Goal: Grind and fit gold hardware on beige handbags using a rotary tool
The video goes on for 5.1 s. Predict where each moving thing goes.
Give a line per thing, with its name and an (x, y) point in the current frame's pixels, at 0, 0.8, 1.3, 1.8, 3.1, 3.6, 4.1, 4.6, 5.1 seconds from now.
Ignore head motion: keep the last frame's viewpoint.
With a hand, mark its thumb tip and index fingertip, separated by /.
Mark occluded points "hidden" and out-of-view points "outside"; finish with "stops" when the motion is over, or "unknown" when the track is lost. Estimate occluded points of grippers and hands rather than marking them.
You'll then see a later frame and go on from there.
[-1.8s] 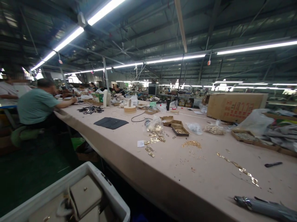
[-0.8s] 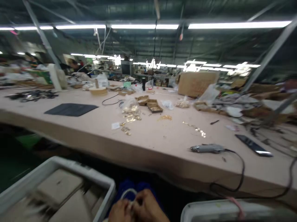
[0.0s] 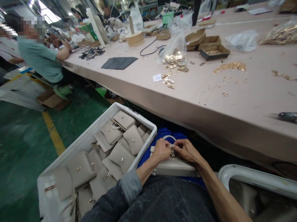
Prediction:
left hand: (170, 147)/(173, 152) (172, 146)/(173, 150) (172, 147)/(172, 153) (172, 147)/(173, 151) (170, 146)/(173, 151) (174, 150)/(172, 153) (173, 152)/(174, 154) stops
right hand: (173, 147)/(175, 152) (173, 147)/(174, 150) (171, 144)/(176, 151) (173, 146)/(174, 149) (172, 146)/(174, 150) (173, 144)/(174, 148) (174, 143)/(175, 148) (175, 146)/(176, 149) (176, 152)/(175, 149)

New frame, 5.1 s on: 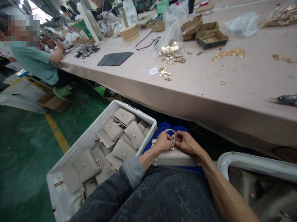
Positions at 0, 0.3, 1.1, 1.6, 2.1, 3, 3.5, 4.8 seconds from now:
beige handbag: (174, 157) (175, 157) (174, 157) (174, 157) (174, 157) (174, 157) (174, 155) (171, 138)
left hand: (172, 144)/(174, 145) (172, 145)/(173, 146) (172, 145)/(173, 146) (171, 147)/(172, 147) (171, 145)/(172, 146) (172, 143)/(171, 145) (172, 141)/(175, 134) (173, 137)/(173, 136)
right hand: (175, 143)/(174, 140) (176, 143)/(174, 140) (175, 143)/(174, 142) (176, 143)/(174, 142) (176, 143)/(175, 142) (172, 137)/(175, 141) (176, 133)/(177, 138) (174, 129)/(177, 134)

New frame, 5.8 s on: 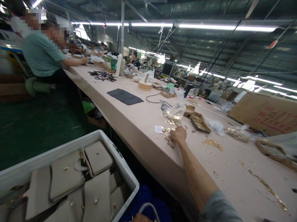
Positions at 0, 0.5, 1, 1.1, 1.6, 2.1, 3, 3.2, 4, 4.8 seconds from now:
small gold clasp plate: (172, 130) (178, 135) (165, 219) (163, 220) outside outside outside outside outside outside
right hand: (174, 131)/(175, 131) (177, 136)/(178, 137) (167, 215)/(165, 216) (166, 219)/(162, 218) outside outside outside/(161, 221) outside/(161, 221) outside (182, 221)/(179, 210)

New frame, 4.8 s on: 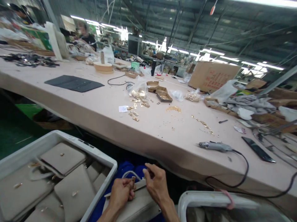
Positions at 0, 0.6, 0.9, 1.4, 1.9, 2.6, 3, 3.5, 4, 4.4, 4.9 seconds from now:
beige handbag: (137, 205) (142, 200) (142, 200) (143, 198) (142, 197) (142, 198) (142, 199) (142, 200) (142, 201) (142, 201) (141, 211)
grey corded rotary tool: (215, 146) (212, 141) (211, 139) (209, 135) (208, 135) (208, 136) (209, 138) (210, 139) (211, 140) (211, 140) (170, 172)
small gold clasp plate: (133, 180) (133, 182) (133, 182) (133, 182) (132, 180) (132, 181) (132, 181) (132, 182) (132, 181) (133, 181) (133, 188)
left hand: (135, 178)/(135, 187) (137, 180)/(135, 189) (137, 181)/(135, 190) (137, 181)/(134, 189) (136, 179)/(133, 188) (136, 180)/(133, 188) (135, 180)/(133, 187) (135, 181)/(134, 188) (136, 180)/(134, 188) (135, 180)/(134, 188) (134, 188)/(137, 193)

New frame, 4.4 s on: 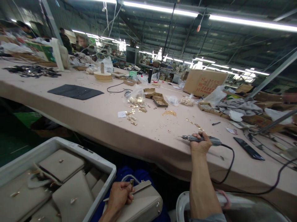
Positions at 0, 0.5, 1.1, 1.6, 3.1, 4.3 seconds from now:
beige handbag: (141, 202) (140, 212) (136, 215) (136, 215) (134, 220) (143, 205)
grey corded rotary tool: (203, 140) (168, 166) (156, 171) (154, 173) (139, 176) (198, 138)
small gold clasp plate: (132, 183) (132, 190) (132, 190) (131, 191) (132, 194) (134, 187)
left hand: (134, 181)/(133, 190) (133, 189)/(136, 194) (133, 187)/(135, 194) (132, 190)/(135, 194) (132, 196)/(134, 200) (137, 185)/(135, 195)
right hand: (202, 134)/(204, 135) (162, 161)/(165, 163) (146, 167)/(148, 170) (143, 169)/(146, 172) (122, 188)/(127, 187) (198, 129)/(201, 134)

